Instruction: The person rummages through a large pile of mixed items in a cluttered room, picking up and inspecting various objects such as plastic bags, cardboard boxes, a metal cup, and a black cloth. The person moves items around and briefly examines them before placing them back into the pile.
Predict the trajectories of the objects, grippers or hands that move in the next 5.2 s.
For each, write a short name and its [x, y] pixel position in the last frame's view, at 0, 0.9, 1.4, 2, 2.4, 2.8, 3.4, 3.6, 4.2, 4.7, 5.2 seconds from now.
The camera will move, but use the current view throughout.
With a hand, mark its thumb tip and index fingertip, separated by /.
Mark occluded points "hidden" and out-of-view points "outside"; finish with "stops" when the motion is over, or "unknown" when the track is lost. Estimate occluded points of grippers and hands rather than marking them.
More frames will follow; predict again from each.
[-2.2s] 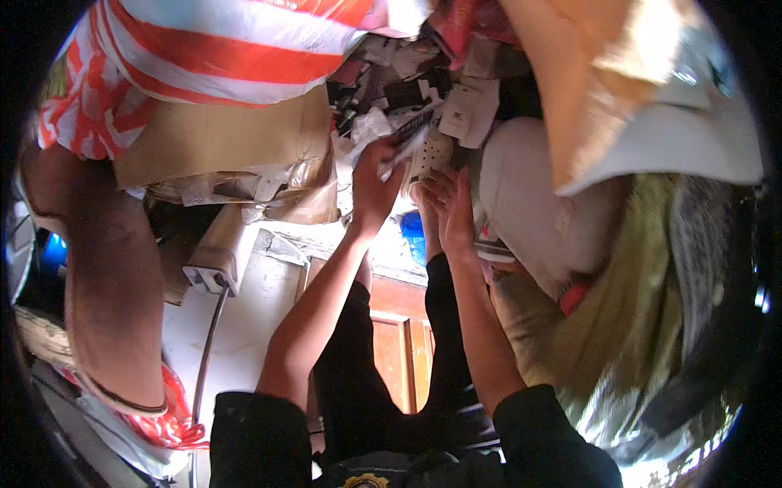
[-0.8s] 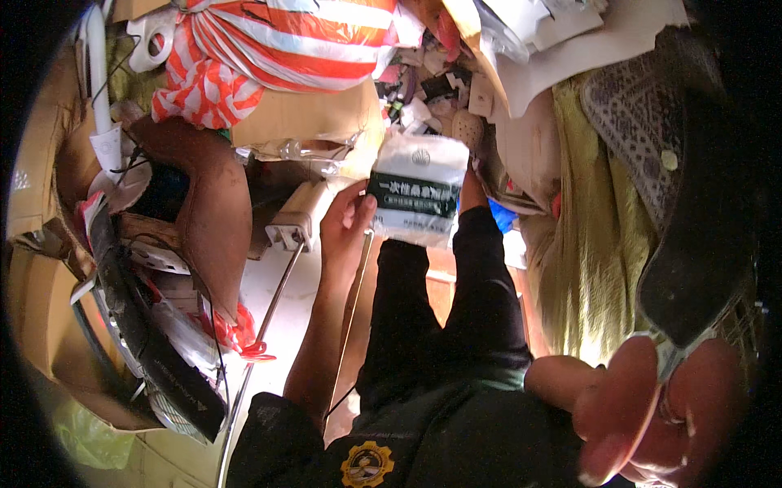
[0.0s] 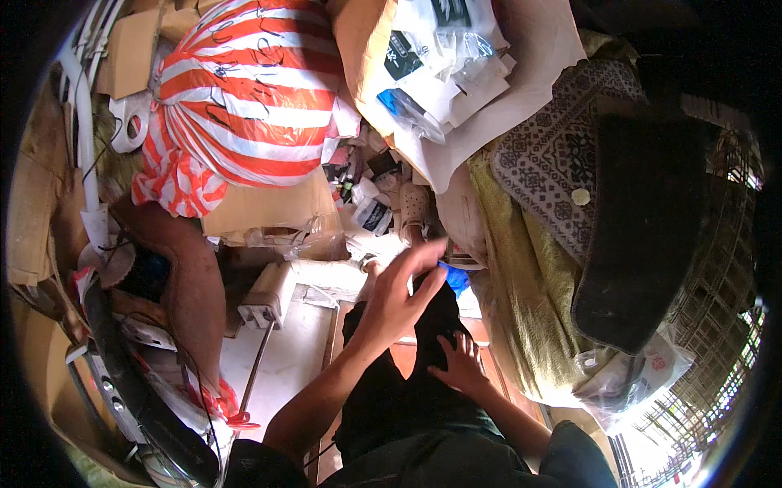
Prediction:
small white tissue pack: hidden hidden hidden [392, 194] [405, 201] [417, 205] [419, 208] [422, 197] [401, 180] stops
small wooden easel: hidden hidden hidden hidden hidden hidden hidden hidden [386, 156] [335, 222] [394, 222]
flat black and white package: hidden hidden hidden hidden hidden hidden hidden hidden hidden [381, 226] [443, 234]
left hand: [440, 271]/[433, 243] [366, 165]/[358, 157] [369, 137]/[362, 126] [372, 178]/[367, 180] [366, 191]/[370, 190] [377, 139]/[359, 132] [396, 141]/[385, 135] [412, 139]/[403, 133] [381, 172]/[378, 167] [340, 250]/[344, 241] [372, 257]/[370, 207]
right hand: [434, 363]/[447, 341] [378, 233]/[380, 230] [388, 217]/[391, 215] [394, 200]/[406, 191] [403, 203]/[414, 200] [414, 208]/[428, 203] [421, 208]/[435, 204] [420, 207]/[436, 204] [421, 203]/[433, 201] [370, 240]/[382, 216] [446, 259]/[456, 222]

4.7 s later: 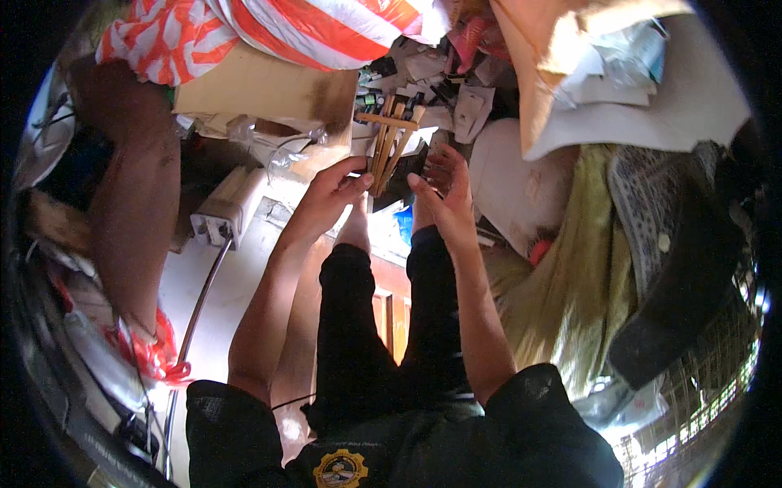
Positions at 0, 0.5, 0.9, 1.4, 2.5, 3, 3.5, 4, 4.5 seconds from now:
small wooden easel: [390, 139] [598, 208] hidden hidden hidden hidden hidden hidden hidden
flat black and white package: [413, 162] [526, 213] [654, 45] [654, 45] hidden hidden hidden hidden hidden
left hand: [372, 177]/[376, 166] [535, 237]/[543, 157] [390, 247]/[383, 216] [282, 403]/[280, 378] [276, 430]/[286, 413] [269, 345]/[277, 326] [410, 119]/[410, 110] [429, 67]/[422, 58] [423, 57]/[419, 47]
right hand: [418, 178]/[437, 154] [590, 269]/[610, 230] [527, 329]/[546, 289] [449, 436]/[453, 416] [491, 419]/[503, 395] [446, 350]/[461, 329] [391, 198]/[389, 194] [394, 164]/[395, 163] [425, 161]/[428, 160]

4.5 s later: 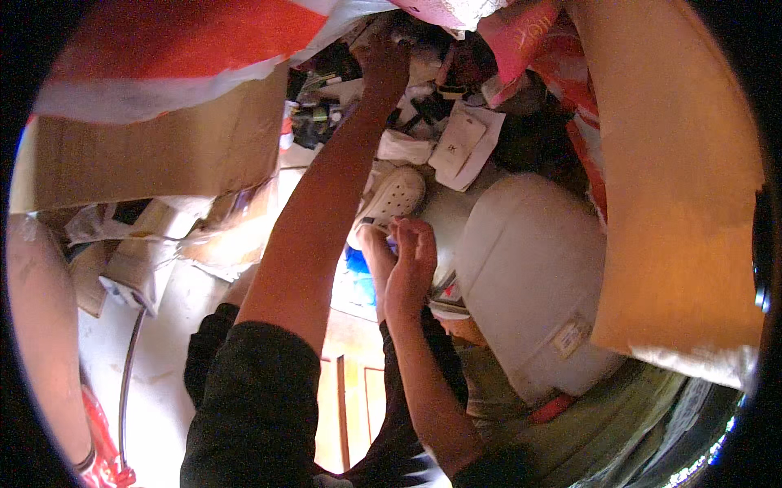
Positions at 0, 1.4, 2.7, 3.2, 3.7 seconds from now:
left hand: [400, 55]/[395, 39] [297, 349]/[286, 327] unknown
right hand: [390, 230]/[394, 222] [438, 229]/[425, 219] unknown

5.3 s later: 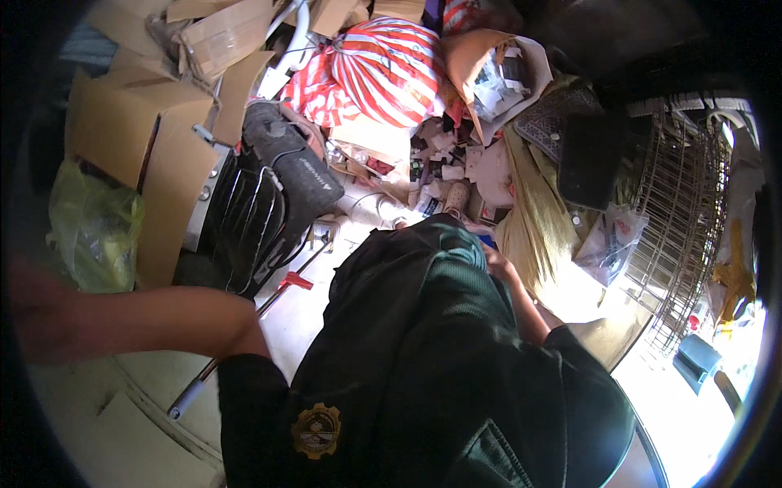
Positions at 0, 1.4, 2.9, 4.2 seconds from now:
right hand: [469, 248]/[467, 233] [436, 210]/[435, 211] [457, 196]/[457, 199] [480, 194]/[478, 198]

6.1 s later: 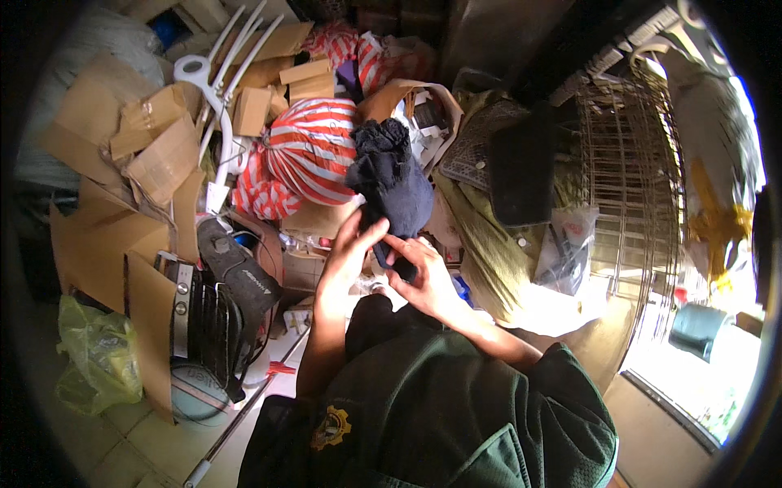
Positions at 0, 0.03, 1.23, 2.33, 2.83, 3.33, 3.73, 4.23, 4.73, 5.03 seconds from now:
black cloth: [392, 183] [389, 186] [262, 91] [453, 106] [431, 98] [414, 125] [404, 122] stops
CCTV warning sign: hidden hidden [403, 26] [424, 32] [437, 111] [401, 101] [408, 113] stops
large brown paper bag: [418, 122] [418, 122] [418, 122] [418, 122] [412, 122] [412, 126] [415, 124] [405, 106] [412, 124] [423, 135]
left hand: [381, 223]/[381, 201] [381, 218]/[384, 199] [163, 36]/outside [421, 15]/outside [420, 131]/[411, 114] [400, 92]/[388, 81] [417, 142]/[401, 138] [359, 97]/[354, 109] [376, 109]/[373, 109] [400, 136]/[392, 139]
right hand: [396, 274]/[388, 237] [395, 273]/[388, 235] [466, 76]/[467, 32] [471, 173]/[477, 162] [451, 122]/[454, 127] [452, 116]/[454, 117] [442, 137]/[455, 145] [468, 64]/[462, 73] [437, 88]/[442, 89] [447, 120]/[460, 120]

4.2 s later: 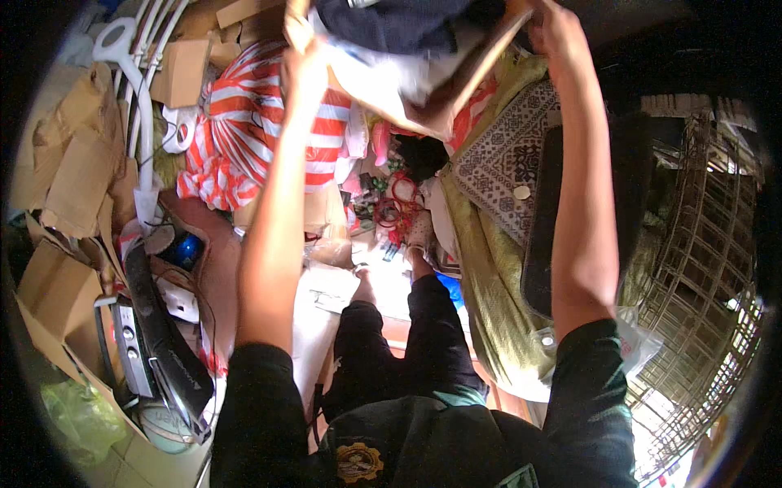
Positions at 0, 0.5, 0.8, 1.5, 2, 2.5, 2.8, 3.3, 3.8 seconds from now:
red antler headband: [392, 213] [392, 213] [392, 213] [375, 212] stops
large brown paper bag: [409, 61] [423, 84] [441, 104] [437, 137] stops
silver tiara with pink gem: hidden hidden hidden hidden hidden [379, 227] [379, 220] [364, 243] [395, 93]
flat white pouch: hidden hidden hidden hidden hidden [392, 237] [392, 232] [381, 252] [458, 134]
left hand: [328, 40]/[323, 58] [361, 56]/[358, 56] [397, 104]/[385, 104] [387, 219]/[385, 215] [434, 185]/[428, 181] [377, 234]/[374, 227] [366, 228]/[365, 220] [342, 257]/[347, 241] [362, 125]/[352, 95]
right hand: [549, 14]/[530, 25] [474, 36]/[480, 38] [482, 91]/[501, 94] [400, 254]/[404, 251] [429, 228]/[432, 229] [397, 232]/[401, 231] [397, 232]/[402, 226] [384, 268]/[392, 243] [451, 170]/[487, 153]

